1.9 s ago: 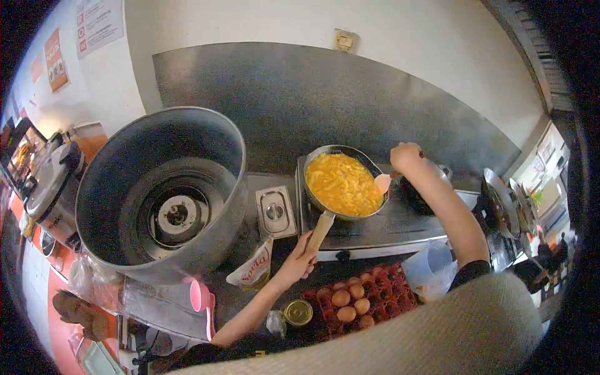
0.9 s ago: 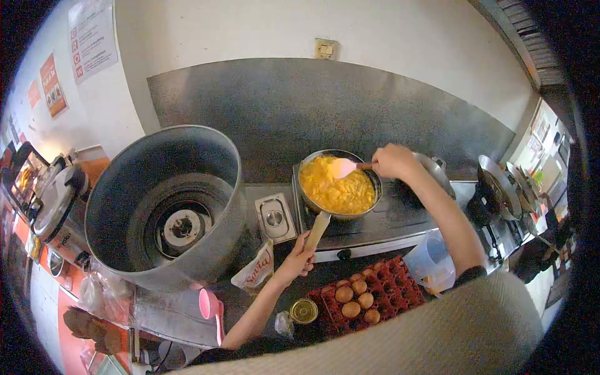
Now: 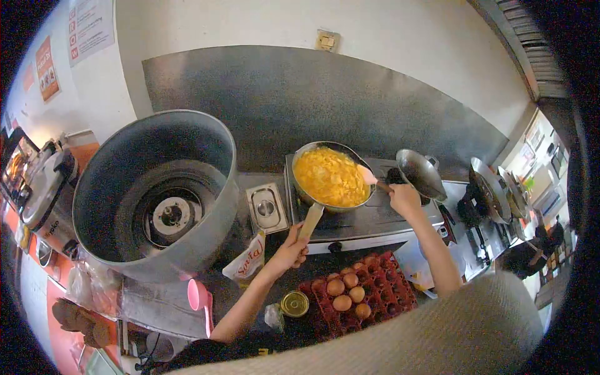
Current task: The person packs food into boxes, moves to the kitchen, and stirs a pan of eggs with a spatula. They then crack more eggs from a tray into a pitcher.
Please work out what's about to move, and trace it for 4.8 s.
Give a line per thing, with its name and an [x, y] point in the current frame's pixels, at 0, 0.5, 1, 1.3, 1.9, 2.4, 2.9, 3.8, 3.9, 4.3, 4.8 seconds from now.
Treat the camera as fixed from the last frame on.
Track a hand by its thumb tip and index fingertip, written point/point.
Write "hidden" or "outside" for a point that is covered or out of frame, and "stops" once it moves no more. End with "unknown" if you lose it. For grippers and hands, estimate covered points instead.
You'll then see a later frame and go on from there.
pink spatula with wooden handle: [376, 182] [346, 185] [353, 177] [374, 175] [338, 185] [371, 166] [354, 190] [355, 184] [358, 186] [375, 193] [375, 193]
brown egg: [363, 310] [363, 310] [363, 310] [363, 310] [363, 310] [363, 310] [363, 310] [363, 310] [363, 310] [363, 310] [380, 309]
left hand: [307, 240]/[307, 226] [309, 242]/[307, 225] [308, 240]/[306, 225] [308, 242]/[306, 225] [307, 243]/[306, 227] [308, 240]/[306, 226] [307, 241]/[305, 225] [313, 236]/[310, 222] [318, 235]/[314, 222] [326, 256]/[321, 236] [360, 305]/[373, 295]
right hand: [392, 193]/[391, 189] [362, 195]/[361, 193] [375, 189]/[375, 188] [389, 183]/[389, 182] [359, 195]/[355, 188] [391, 177]/[391, 173] [369, 201]/[366, 194] [379, 206]/[377, 193] [384, 207]/[385, 186] [390, 310]/[392, 300] [386, 313]/[388, 303]

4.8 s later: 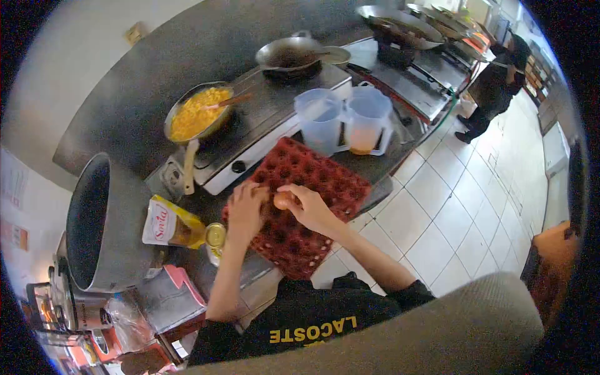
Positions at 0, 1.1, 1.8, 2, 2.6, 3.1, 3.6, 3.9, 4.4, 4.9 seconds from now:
brown egg: [283, 200] hidden hidden hidden hidden hidden hidden hidden hidden [423, 143]
black trash bin: hidden hidden [394, 221] [391, 223] [381, 231] [372, 238] [375, 226] [374, 209] [390, 193] [390, 193]
left hand: [262, 206]/[264, 189] [405, 228]/[403, 235] [344, 219]/[340, 221] [340, 219]/[337, 220] [332, 236]/[330, 233] [331, 236]/[327, 231] [336, 230]/[339, 220] [398, 221]/[392, 216] [269, 194]/[254, 187] [265, 194]/[248, 188]
right hand: [286, 201]/[283, 189] [401, 210]/[398, 214] [394, 217]/[396, 219] [385, 220]/[387, 223] [376, 216]/[378, 220] [383, 218]/[385, 222] [383, 216]/[389, 220] [393, 209]/[401, 215] [411, 180]/[412, 187] [435, 141]/[417, 142]

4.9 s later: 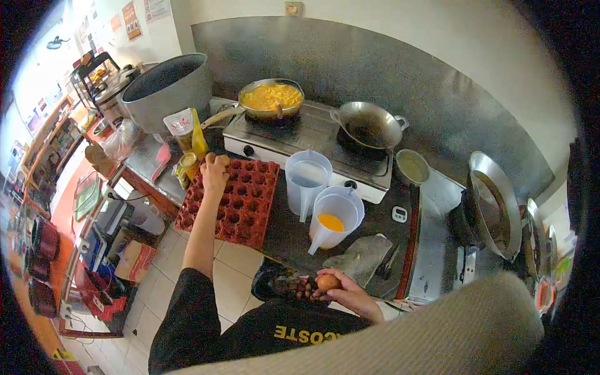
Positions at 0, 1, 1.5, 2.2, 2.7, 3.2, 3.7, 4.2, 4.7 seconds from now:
brown egg: [327, 282] [369, 207] [359, 211] [361, 228] [294, 286] [304, 294] [354, 217] [363, 217] [359, 211]
brown egg: hidden [337, 207] [339, 204] [355, 204] hidden hidden hidden hidden hidden
brown egg: [207, 169] [207, 169] [207, 169] [207, 169] [205, 168] [252, 174] [338, 214] [345, 207] [341, 203]
left hand: [225, 174]/[221, 159] [340, 219]/[342, 199] [339, 214]/[338, 198] [311, 184]/[310, 167] [212, 169]/[201, 167] [257, 190]/[255, 167] [343, 225]/[345, 206] [345, 214]/[345, 199] [336, 209]/[341, 195]
right hand: [328, 292]/[321, 274] [358, 212]/[372, 196] [346, 213]/[349, 199] [361, 214]/[358, 204] [300, 289]/[298, 289] [299, 303]/[302, 286] [354, 227]/[359, 210] [347, 218]/[353, 204] [348, 213]/[350, 195]

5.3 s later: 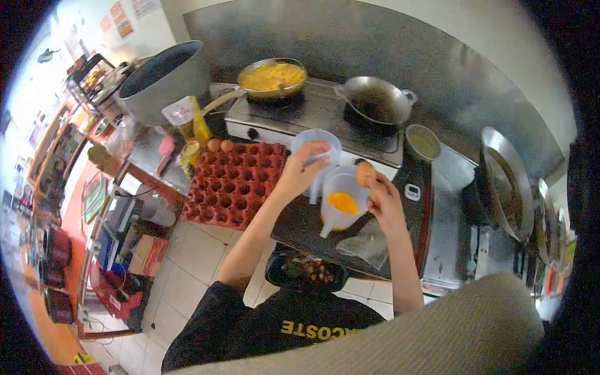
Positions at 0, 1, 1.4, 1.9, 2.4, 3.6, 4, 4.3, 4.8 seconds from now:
brown egg: hidden [323, 250] [368, 189] [383, 181] [373, 186] hidden [365, 276] [315, 277] [357, 233]
brown egg: [214, 145] [236, 138] [346, 181] [350, 177] [354, 176] [367, 179] [353, 261] hidden hidden
brown egg: [227, 145] [227, 145] [227, 145] [227, 145] [227, 145] [227, 145] [227, 143] [227, 142] [310, 172]
left hand: [324, 162]/[325, 145] [239, 151]/[236, 131] [348, 193]/[351, 169] [351, 188]/[352, 169] [351, 187]/[352, 169] [338, 169]/[345, 148] [229, 157]/[232, 141] [224, 150]/[230, 141] [314, 185]/[313, 165]
right hand: [371, 183]/[367, 177] [315, 256]/[318, 244] [359, 200]/[370, 175] [369, 184]/[383, 167] [358, 188]/[360, 167] [370, 189]/[370, 179] [364, 261]/[357, 251] [319, 282]/[321, 282] [348, 242]/[360, 219]

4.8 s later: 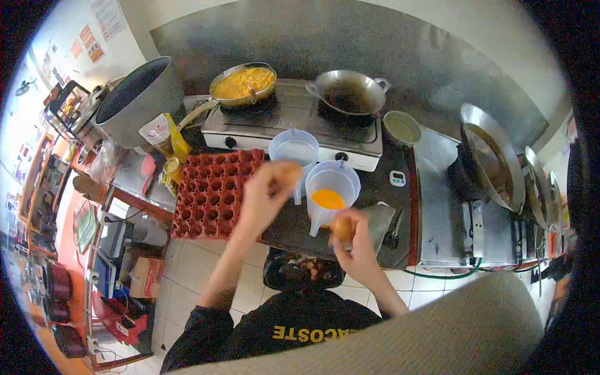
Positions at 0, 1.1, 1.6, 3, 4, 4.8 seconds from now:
brown egg: [343, 228] [354, 182] [353, 185] [318, 246] [340, 174] [348, 173]
brown egg: [287, 174] [339, 174] [335, 178] hidden hidden hidden
left hand: [294, 187]/[290, 167] [335, 185]/[334, 171] [331, 182]/[333, 169] [283, 227]/[275, 204] [334, 180]/[335, 164] [333, 182]/[334, 162]
right hand: [336, 239]/[344, 214] [342, 187]/[343, 165] [343, 186]/[342, 164] [320, 253]/[317, 240] [344, 183]/[344, 163] [346, 181]/[350, 161]

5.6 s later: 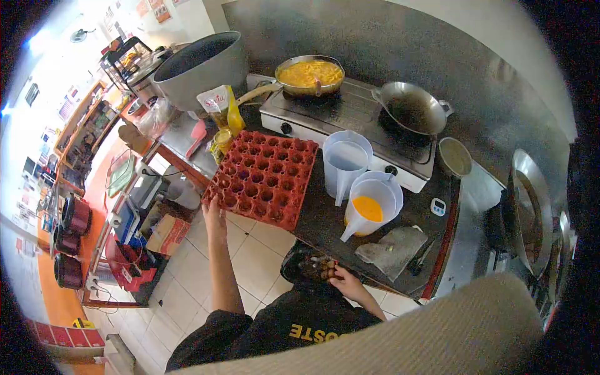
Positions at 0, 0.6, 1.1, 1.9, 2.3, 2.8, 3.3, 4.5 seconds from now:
red plastic egg tray: [263, 177] [223, 146] [448, 242] [453, 273] stops
brown egg: hidden [276, 211] [276, 211] [272, 208] [228, 205] [236, 206] [360, 188] [370, 184]
brown egg: hidden [280, 195] [280, 195] [280, 195] [278, 194] [285, 203] [380, 189] [388, 192]
left hand: [213, 197]/[209, 193] [177, 197]/[182, 187] [370, 239]/[383, 212] [272, 216]/[277, 203] [238, 214]/[223, 197] [250, 214]/[238, 196] [364, 203]/[369, 179] [372, 193]/[376, 174]
right hand: [329, 281]/[334, 267] [331, 279]/[324, 258] [466, 294]/[464, 278] [403, 280]/[405, 274] [276, 206]/[275, 193] [278, 200]/[276, 190] [367, 200]/[381, 178] [385, 203]/[389, 179]

